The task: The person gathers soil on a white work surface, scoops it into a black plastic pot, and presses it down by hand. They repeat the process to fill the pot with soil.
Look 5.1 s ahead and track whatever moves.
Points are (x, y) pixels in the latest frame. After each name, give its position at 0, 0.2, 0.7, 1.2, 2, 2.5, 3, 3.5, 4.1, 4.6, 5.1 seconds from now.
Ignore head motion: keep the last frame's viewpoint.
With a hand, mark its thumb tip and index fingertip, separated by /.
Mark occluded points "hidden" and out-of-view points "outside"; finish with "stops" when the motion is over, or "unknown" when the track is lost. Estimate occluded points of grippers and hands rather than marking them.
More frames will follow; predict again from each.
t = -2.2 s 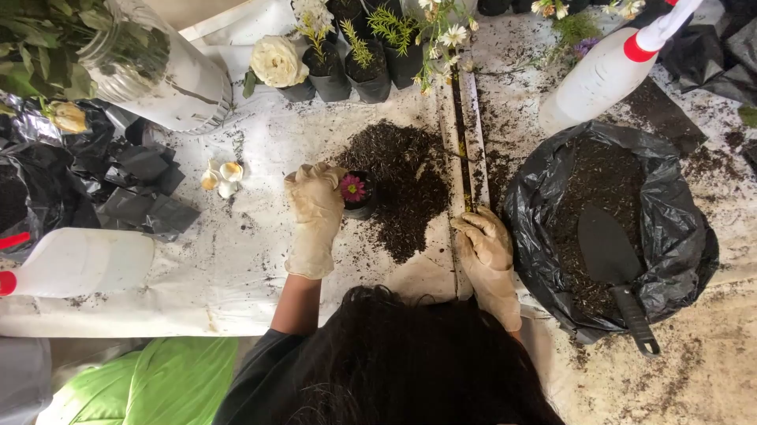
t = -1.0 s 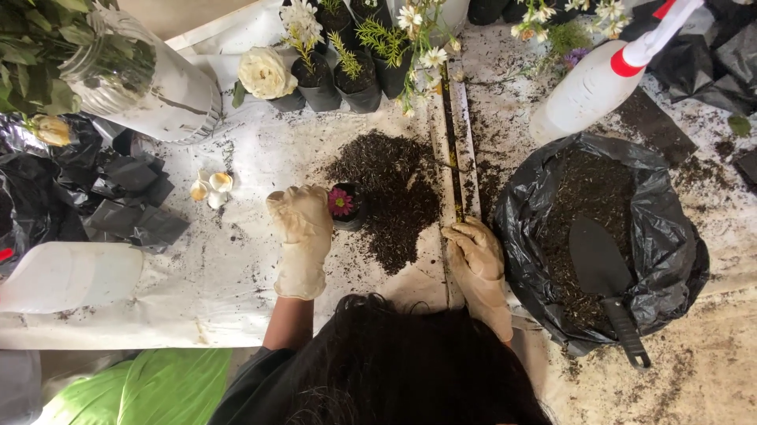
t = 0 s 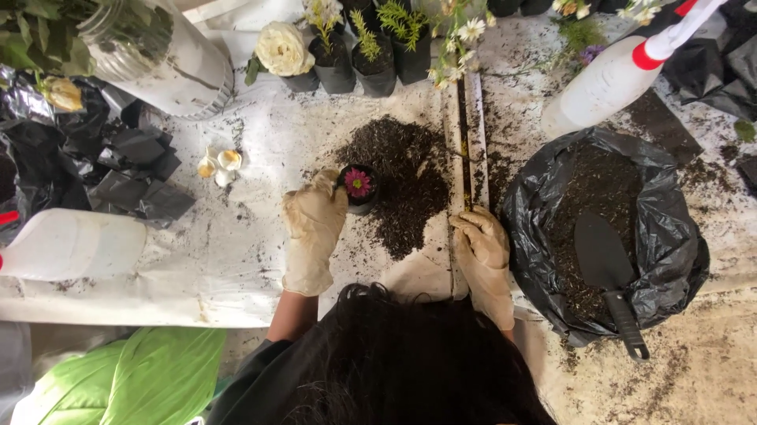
small black plastic pot with pink flower: (357, 189) (357, 189) (357, 187) (358, 190) (356, 189) (354, 188) (450, 89) (469, 52) (467, 38) (470, 39) (453, 42)
left hand: (344, 189)/(336, 183) (344, 191)/(341, 184) (357, 194)/(324, 162) (386, 208)/(318, 167) (384, 199)/(347, 168) (384, 198)/(340, 160) (477, 133)/(443, 92) (488, 70)/(452, 56) (476, 63)/(459, 73) (478, 72)/(437, 34) (478, 77)/(510, 65)
right hand: (456, 227)/(451, 222) (457, 227)/(453, 219) (460, 226)/(462, 215) (467, 240)/(471, 226) (463, 241)/(472, 229) (476, 224)/(483, 213) (456, 233)/(459, 229) (461, 227)/(460, 218) (460, 229)/(464, 215) (458, 221)/(458, 212) (461, 230)/(467, 216)

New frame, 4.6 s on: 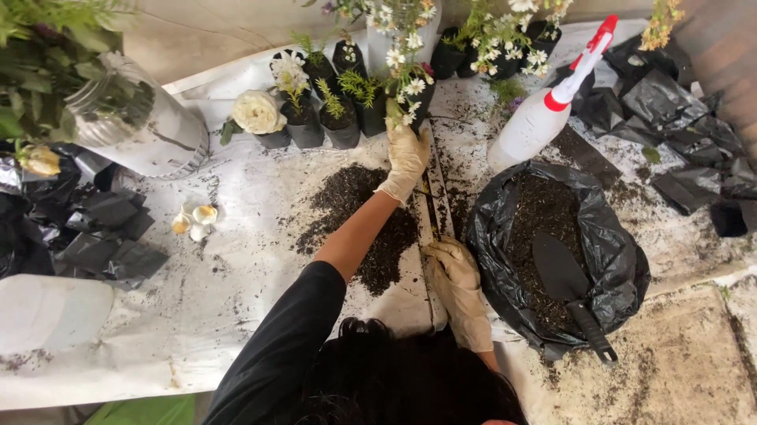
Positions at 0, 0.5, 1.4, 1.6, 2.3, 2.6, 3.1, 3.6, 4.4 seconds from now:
pile of dark potting soil: (371, 234) (371, 234) (371, 234) (371, 234) (371, 234) (371, 234) (363, 233) (362, 234) (356, 243)
left hand: (428, 126)/(389, 98) (428, 130)/(453, 119) (394, 123)/(445, 72) (391, 120)/(440, 80) (438, 212)/(448, 173) (350, 222)/(329, 183) (352, 230)/(326, 197) (336, 190)/(327, 164) (337, 196)/(339, 170)
right hand: (428, 257)/(427, 249) (430, 262)/(434, 248) (431, 267)/(432, 248) (433, 266)/(432, 247) (428, 258)/(427, 252) (424, 261)/(424, 254) (367, 263)/(399, 222) (375, 229)/(395, 195) (360, 213)/(359, 175)

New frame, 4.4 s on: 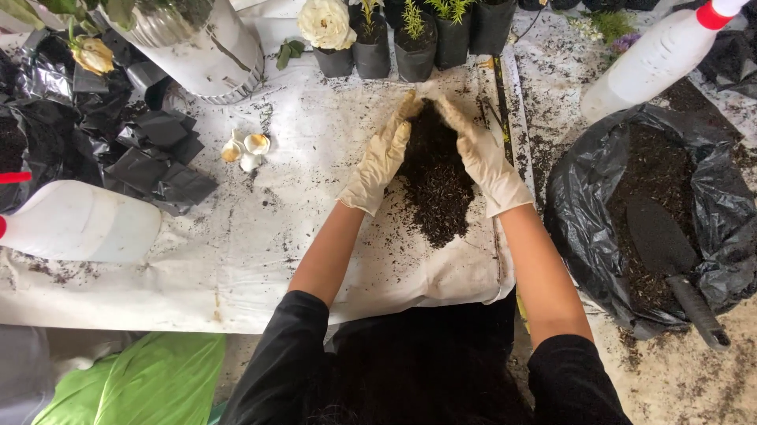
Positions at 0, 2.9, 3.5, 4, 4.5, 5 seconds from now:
left hand: (413, 123)/(416, 95) (400, 206)/(380, 166) (401, 210)/(388, 174) stops
right hand: (453, 132)/(445, 95) (603, 151)/(607, 147) (609, 153)/(636, 142) (652, 150)/(646, 142) (455, 176)/(468, 139) (641, 197)/(624, 170)

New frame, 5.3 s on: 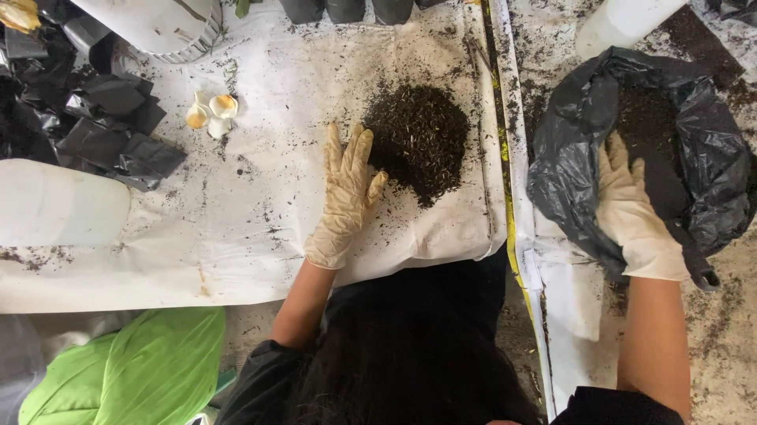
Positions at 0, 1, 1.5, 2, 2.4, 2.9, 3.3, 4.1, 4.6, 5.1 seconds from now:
right hand: (606, 187)/(599, 146) (565, 167)/(572, 151) (592, 143)/(593, 142) (547, 110)/(549, 103) (409, 122)/(413, 99) (631, 123)/(625, 101) (646, 125)/(689, 117) (602, 102)/(639, 79) (585, 112)/(598, 80) (586, 109)/(593, 95)

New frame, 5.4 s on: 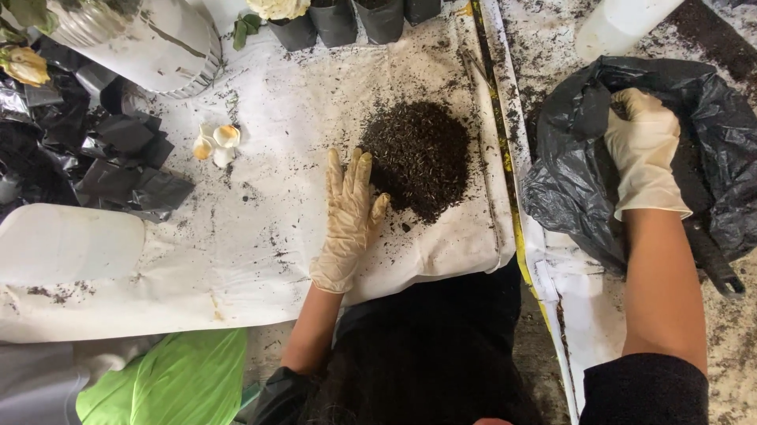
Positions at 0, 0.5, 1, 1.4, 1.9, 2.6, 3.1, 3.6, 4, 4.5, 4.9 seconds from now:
pile of dark potting soil: (416, 157) (416, 157) (416, 157) (409, 157) (411, 146) (394, 145) (399, 148) (405, 147) stops
left hand: (387, 194)/(365, 157) (387, 194)/(362, 158) (390, 196)/(363, 153) (410, 221)/(372, 154) (424, 196)/(384, 102) (340, 134)/(356, 75) (373, 140)/(374, 82) (392, 130)/(384, 77) (385, 148)/(388, 88) stops
right hand: (601, 102)/(613, 103) (625, 95)/(637, 133) (403, 139)/(417, 123) (419, 218)/(415, 138) (403, 183)/(391, 117) (395, 166)/(389, 112) (397, 165)/(387, 117) (401, 163)/(393, 123) (401, 164)/(395, 124) (402, 162)/(395, 123) (400, 157)/(390, 117)

